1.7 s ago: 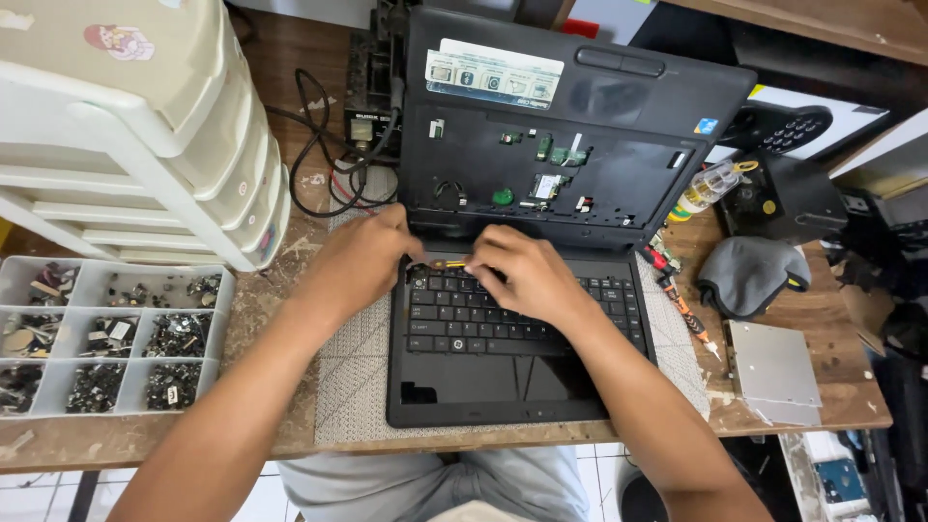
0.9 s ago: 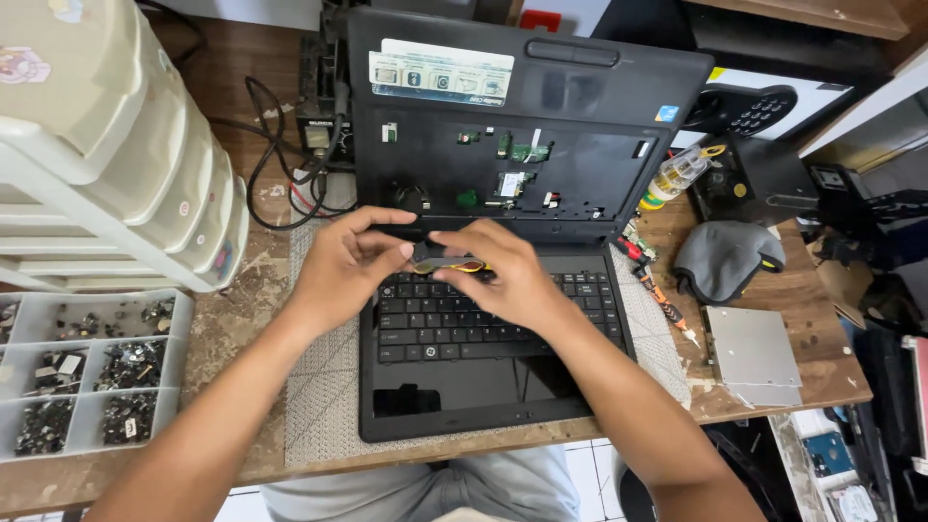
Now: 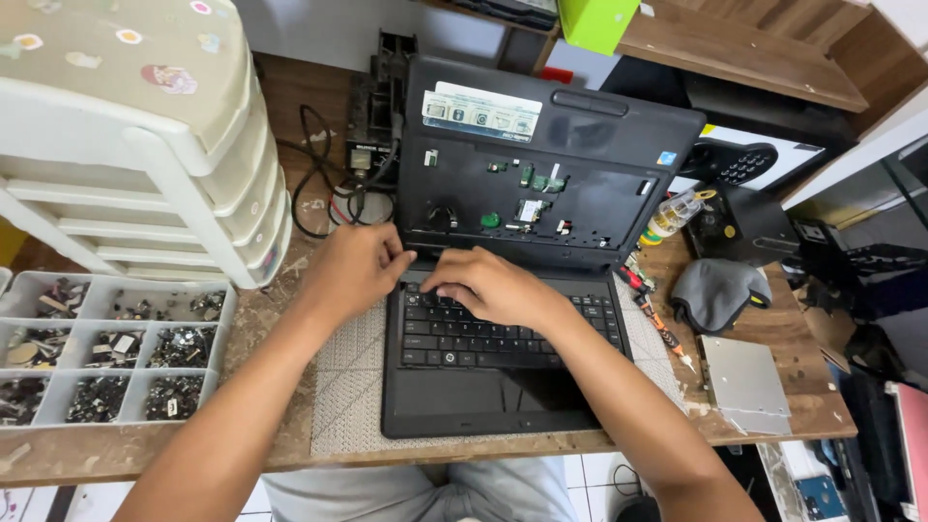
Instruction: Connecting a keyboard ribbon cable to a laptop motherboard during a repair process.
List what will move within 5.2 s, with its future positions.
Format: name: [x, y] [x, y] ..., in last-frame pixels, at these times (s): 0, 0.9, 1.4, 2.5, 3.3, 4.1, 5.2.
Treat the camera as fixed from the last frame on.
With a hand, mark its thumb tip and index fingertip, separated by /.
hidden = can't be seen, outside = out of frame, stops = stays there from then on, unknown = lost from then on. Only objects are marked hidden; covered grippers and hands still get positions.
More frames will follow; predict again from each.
left hand: [406, 259]/[401, 262] [378, 278]/[383, 282] [392, 292]/[400, 293] [399, 289]/[402, 289] [396, 284]/[384, 286] [396, 295]/[381, 295] [400, 291]/[383, 296]
right hand: [437, 292]/[427, 292] [417, 289]/[401, 285] [434, 296]/[429, 300] [429, 292]/[427, 288] [415, 297]/[418, 289] stops

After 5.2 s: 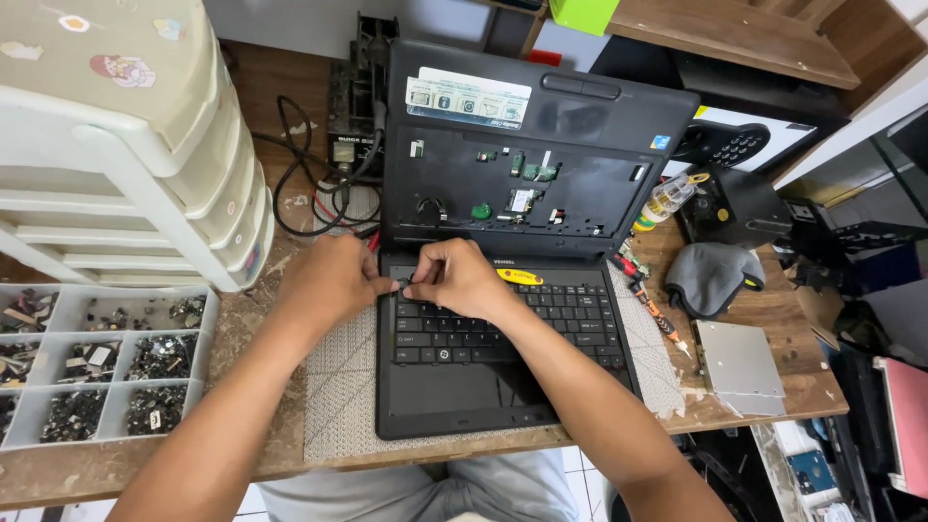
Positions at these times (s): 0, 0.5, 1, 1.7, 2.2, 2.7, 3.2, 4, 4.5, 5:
left hand: [391, 288]/[374, 293] [394, 290]/[376, 295] [393, 291]/[379, 293] [394, 290]/[379, 295] [391, 291]/[387, 295] [386, 287]/[386, 281] stops

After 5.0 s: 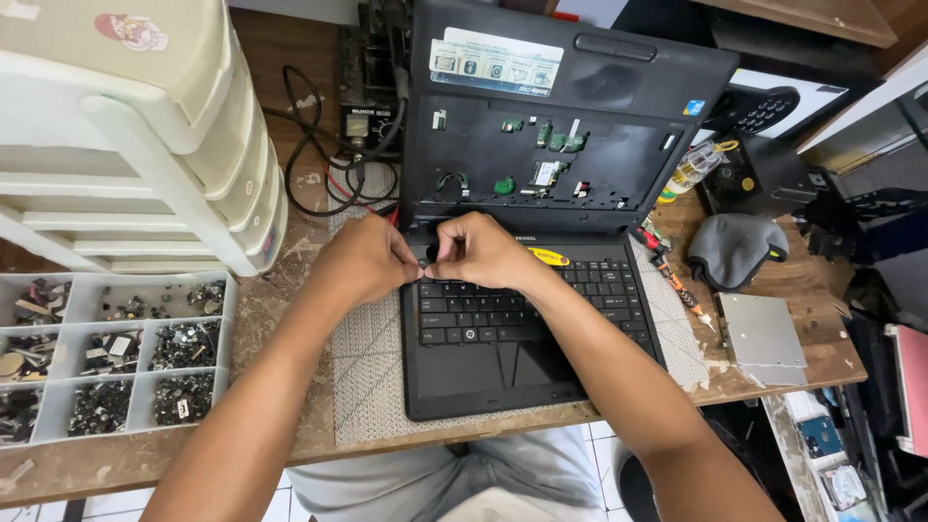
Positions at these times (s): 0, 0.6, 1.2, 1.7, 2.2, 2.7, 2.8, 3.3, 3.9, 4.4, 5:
small black keycap: [432, 252] [442, 253] [427, 273] [441, 244] [443, 250] [439, 257] [438, 258] [429, 262] stops
left hand: [413, 274]/[414, 265] [403, 254]/[406, 253] [401, 257]/[403, 253] [436, 239]/[439, 250] [434, 251]/[441, 237] [429, 264]/[428, 212] [427, 265]/[425, 213] [409, 258]/[411, 235] [413, 277]/[413, 254] [417, 280]/[414, 261] [420, 277]/[414, 262]
right hand: [430, 273]/[435, 264] [449, 258]/[450, 247] [440, 280]/[429, 269] [448, 247]/[439, 231] [449, 262]/[441, 242] [444, 266]/[433, 243] [445, 265]/[432, 246] [443, 282]/[435, 261] [431, 271]/[432, 262] [431, 272]/[431, 265] [435, 266]/[436, 261]

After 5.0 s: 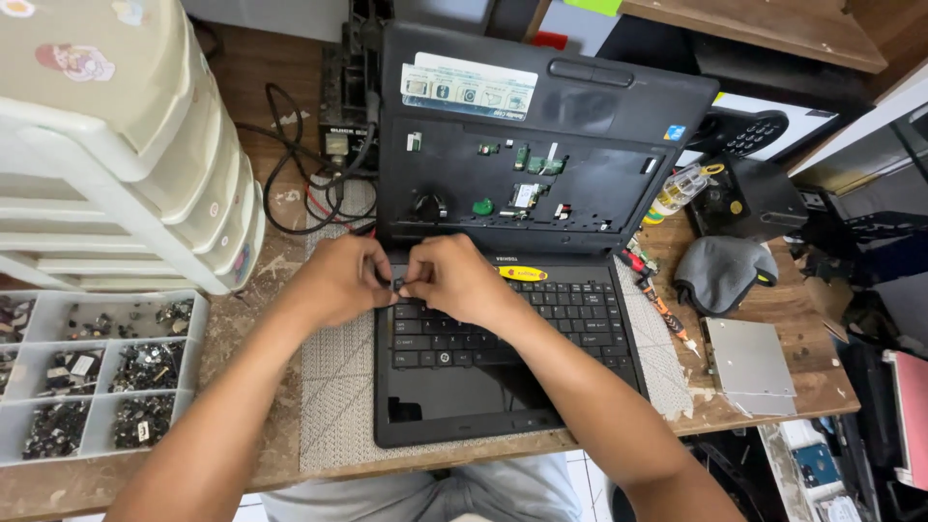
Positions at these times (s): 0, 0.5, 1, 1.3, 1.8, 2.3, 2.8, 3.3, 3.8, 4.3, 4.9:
black laptop keyboard: [508, 323] [508, 323] [511, 323] [507, 317] [504, 317] [512, 319] [530, 337] [530, 342] [544, 329] [553, 322] [553, 324]
yellow utility knife: [513, 273] [513, 273] [542, 281] [571, 291] [574, 300] [575, 295] [564, 295] [601, 303] [585, 284] [587, 289] [568, 322]
left hand: [393, 299]/[388, 283] [408, 305]/[411, 302] [414, 291]/[414, 296] [418, 283]/[418, 291] [413, 297]/[411, 301] [400, 303]/[413, 296] [434, 344]/[445, 316] [451, 348]/[452, 330] [452, 337]/[463, 327] [443, 254]/[449, 265] [444, 286]/[447, 302]
right hand: [410, 288]/[411, 283] [455, 293]/[448, 286] [483, 278]/[485, 276] [487, 283]/[486, 273] [489, 284]/[487, 274] [494, 277]/[485, 267] [480, 273]/[488, 271] [488, 283]/[491, 275] [507, 295]/[511, 266] [521, 287]/[496, 276] [518, 301]/[516, 298]

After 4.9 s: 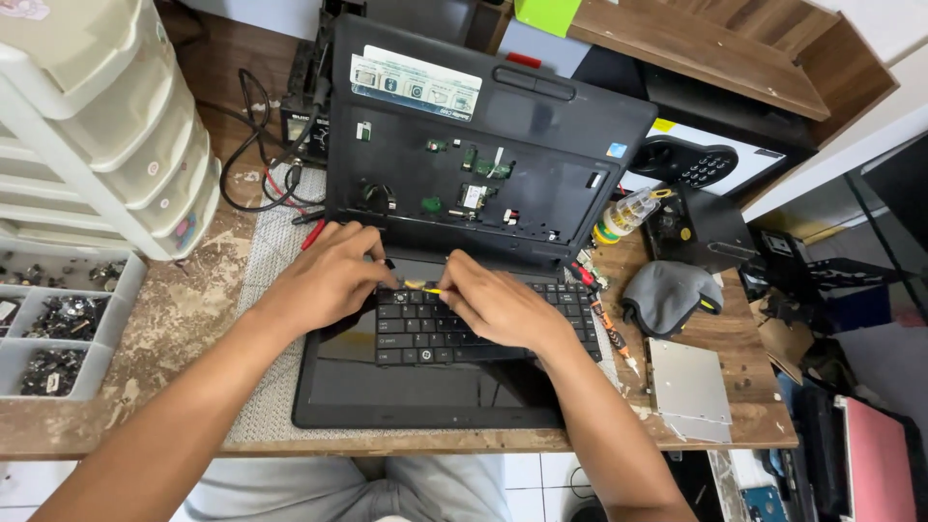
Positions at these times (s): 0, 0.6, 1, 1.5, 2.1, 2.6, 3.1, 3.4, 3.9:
left hand: [381, 275]/[381, 291] [378, 275]/[372, 293] [370, 279]/[366, 295] [365, 281]/[370, 294] [364, 282]/[371, 297] [359, 295]/[378, 296] [356, 300]/[374, 295] [354, 307]/[360, 306] [353, 307]/[358, 306]

